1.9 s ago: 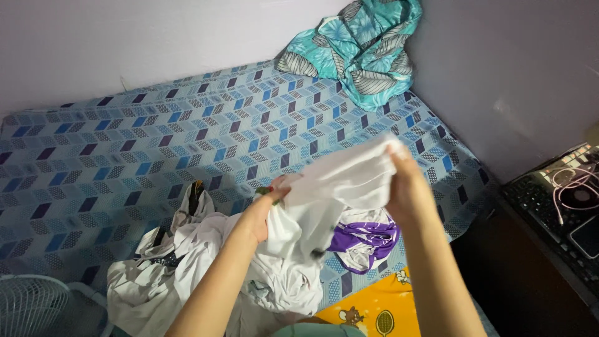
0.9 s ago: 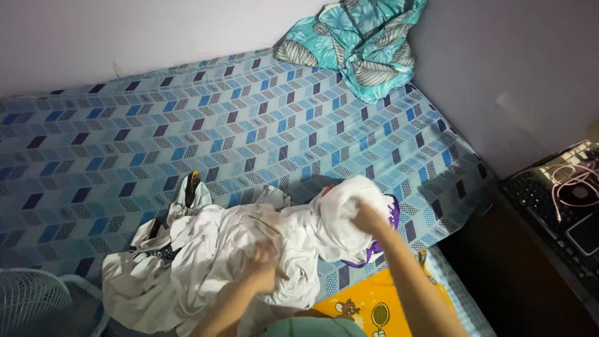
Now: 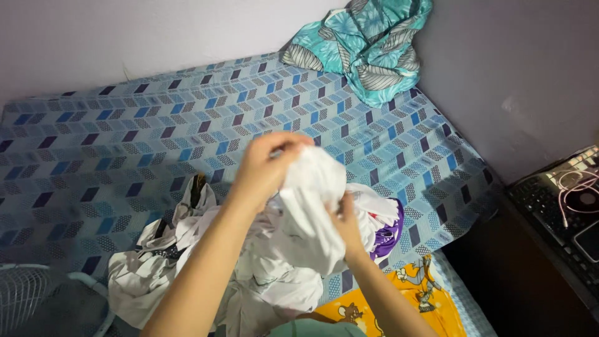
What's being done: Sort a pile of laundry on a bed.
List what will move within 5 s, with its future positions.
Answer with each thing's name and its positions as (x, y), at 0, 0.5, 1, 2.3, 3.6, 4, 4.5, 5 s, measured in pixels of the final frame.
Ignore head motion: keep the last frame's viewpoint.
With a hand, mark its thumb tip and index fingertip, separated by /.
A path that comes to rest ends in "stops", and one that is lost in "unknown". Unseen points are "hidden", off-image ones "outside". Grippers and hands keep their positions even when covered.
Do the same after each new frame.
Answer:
white shirt with orange and green lettering: (309, 211) (290, 195) (299, 200) (294, 204) (298, 208) (289, 206) (313, 198) (307, 204)
left hand: (302, 152)/(310, 150) (273, 152)/(270, 142) (288, 199)/(288, 192) (269, 196)/(265, 174) (289, 189)/(300, 191) (278, 186)/(290, 180) (307, 235)/(293, 204) (296, 201)/(307, 199)
right hand: (325, 205)/(342, 186) (326, 201)/(326, 199) (321, 167)/(324, 145) (323, 172)/(313, 163) (321, 180)/(322, 159) (313, 192)/(315, 201) (343, 142)/(331, 148) (348, 153)/(339, 153)

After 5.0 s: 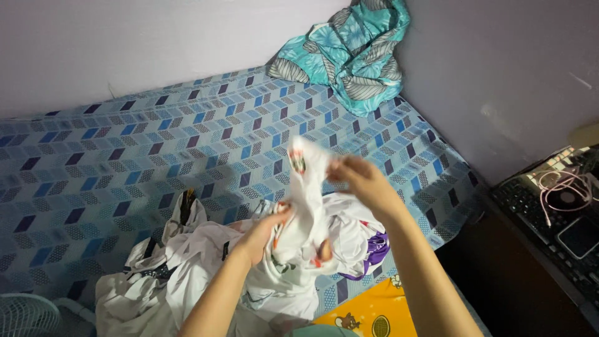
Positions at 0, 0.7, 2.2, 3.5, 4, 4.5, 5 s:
white shirt with orange and green lettering: (298, 220) (296, 217) (285, 228) (351, 181) (393, 172) (344, 224) (362, 249)
white, navy and yellow jersey: hidden hidden hidden hidden (266, 253) (268, 251) (288, 221)
left hand: (287, 214)/(298, 211) (300, 229)/(293, 212) (287, 228)/(295, 222) (258, 236)/(267, 239) (258, 273)/(256, 261) (272, 262)/(271, 259) (298, 175)/(305, 161)
right hand: (336, 165)/(328, 165) (330, 174)/(317, 176) (317, 208)/(322, 210) (471, 107)/(438, 93) (479, 111)/(459, 92) (342, 233)/(347, 216) (286, 249)/(287, 218)

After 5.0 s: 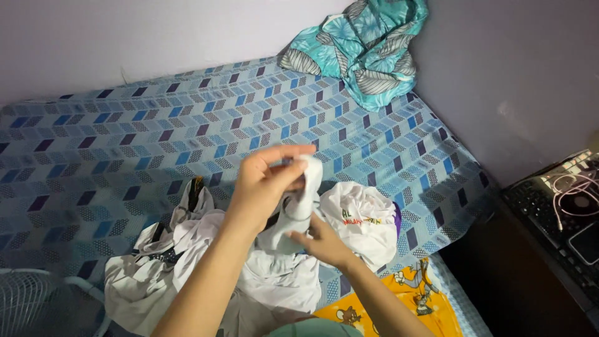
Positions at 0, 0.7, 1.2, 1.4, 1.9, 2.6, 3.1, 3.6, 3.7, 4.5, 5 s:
white, navy and yellow jersey: (292, 213) (305, 199) (310, 215) (311, 215) (313, 216) (316, 235) (311, 229) (342, 196) (337, 200) (305, 233) (311, 231)
left hand: (303, 167)/(312, 154) (243, 144)/(241, 116) (309, 211)/(298, 176) (290, 188)/(292, 167) (293, 207)/(285, 196) (312, 218)/(329, 215) (314, 225)/(306, 220) (310, 261)/(300, 262) (305, 246)/(308, 249) (325, 241)/(304, 229) (292, 206)/(285, 216)
right hand: (289, 241)/(291, 211) (335, 218)/(336, 179) (327, 173)/(321, 163) (336, 193)/(331, 164) (335, 202)/(330, 182) (330, 201)/(335, 192) (332, 212)/(330, 207) (389, 113)/(380, 110) (384, 113)/(377, 113) (326, 205)/(328, 207) (340, 184)/(332, 194)

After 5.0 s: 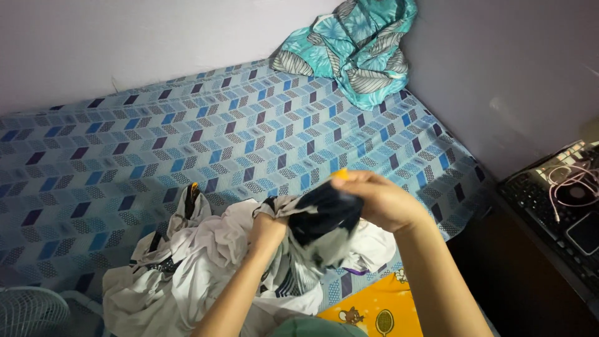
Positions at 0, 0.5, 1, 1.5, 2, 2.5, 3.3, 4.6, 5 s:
white, navy and yellow jersey: (309, 232) (316, 230) (291, 207) (345, 181) (390, 177) (360, 213) stops
white shirt with portrait and red-green lettering: hidden hidden hidden hidden (269, 279) (264, 276) (282, 207) (265, 235) (297, 228)
left hand: (288, 208)/(283, 218) (275, 194)/(296, 192) (262, 195)/(272, 187) (275, 221)/(279, 224) (284, 233)/(289, 222) (271, 309)/(270, 302) (271, 168)/(263, 143) (257, 187)/(266, 184) (259, 211)/(256, 175)
right hand: (335, 185)/(327, 194) (347, 181)/(348, 179) (321, 213)/(322, 217) (478, 108)/(447, 94) (507, 103)/(477, 88) (365, 235)/(365, 232) (344, 201)/(333, 193) (290, 220)/(291, 207) (302, 185)/(302, 183)

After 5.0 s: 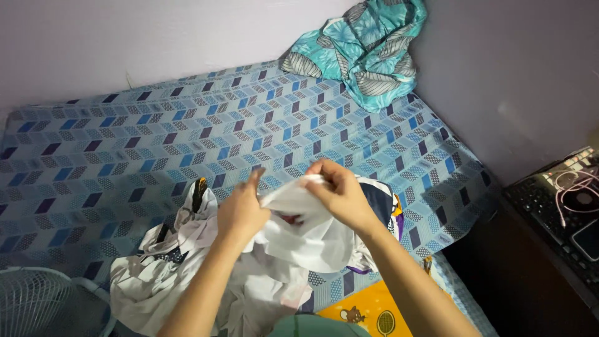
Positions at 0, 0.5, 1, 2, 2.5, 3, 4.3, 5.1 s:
white shirt with portrait and red-green lettering: (301, 225) (288, 218) (286, 221) (295, 230) (282, 224) (284, 222) (314, 213) (275, 221)
left hand: (263, 208)/(261, 173) (292, 215)/(282, 193) (298, 204)/(286, 175) (294, 221)/(283, 195) (272, 210)/(287, 206) (308, 242)/(299, 203) (306, 212)/(322, 212) (251, 182)/(272, 181)
right hand: (307, 183)/(307, 181) (318, 181)/(305, 173) (317, 195)/(311, 189) (313, 207)/(305, 203) (329, 173)/(321, 179) (338, 171)/(331, 171) (307, 230)/(297, 221) (325, 199)/(327, 204)

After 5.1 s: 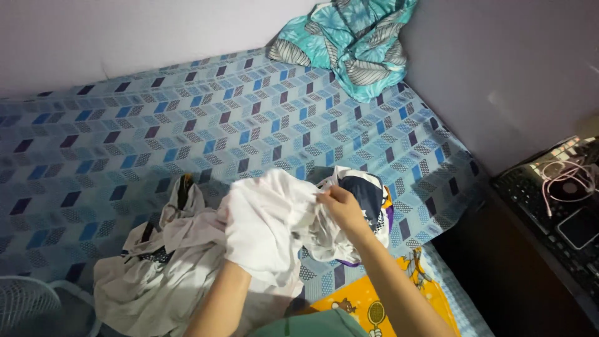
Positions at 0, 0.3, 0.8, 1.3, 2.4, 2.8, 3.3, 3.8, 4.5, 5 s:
white shirt with portrait and red-green lettering: (270, 225) (264, 211) (258, 227) (264, 221) (389, 175) (353, 215) (367, 222) stops
white shirt with red and black print: hidden hidden hidden hidden (245, 282) (248, 276) (270, 222) (323, 227) (345, 175) (289, 228)
left hand: (244, 180)/(266, 178) (248, 183)/(268, 179) (243, 183)/(263, 182) (244, 191)/(265, 196) (253, 297)/(252, 293) (269, 279)/(264, 272) (258, 162)/(256, 145) (307, 222)/(301, 194) (308, 259)/(293, 222) (266, 206)/(272, 205)
right hand: (321, 194)/(323, 200) (346, 170)/(338, 177) (303, 220)/(310, 182) (313, 229)/(318, 226) (517, 88)/(521, 77) (338, 237)/(338, 223) (309, 218)/(304, 217) (324, 148)/(319, 160) (431, 85)/(400, 94) (310, 196)/(312, 172)

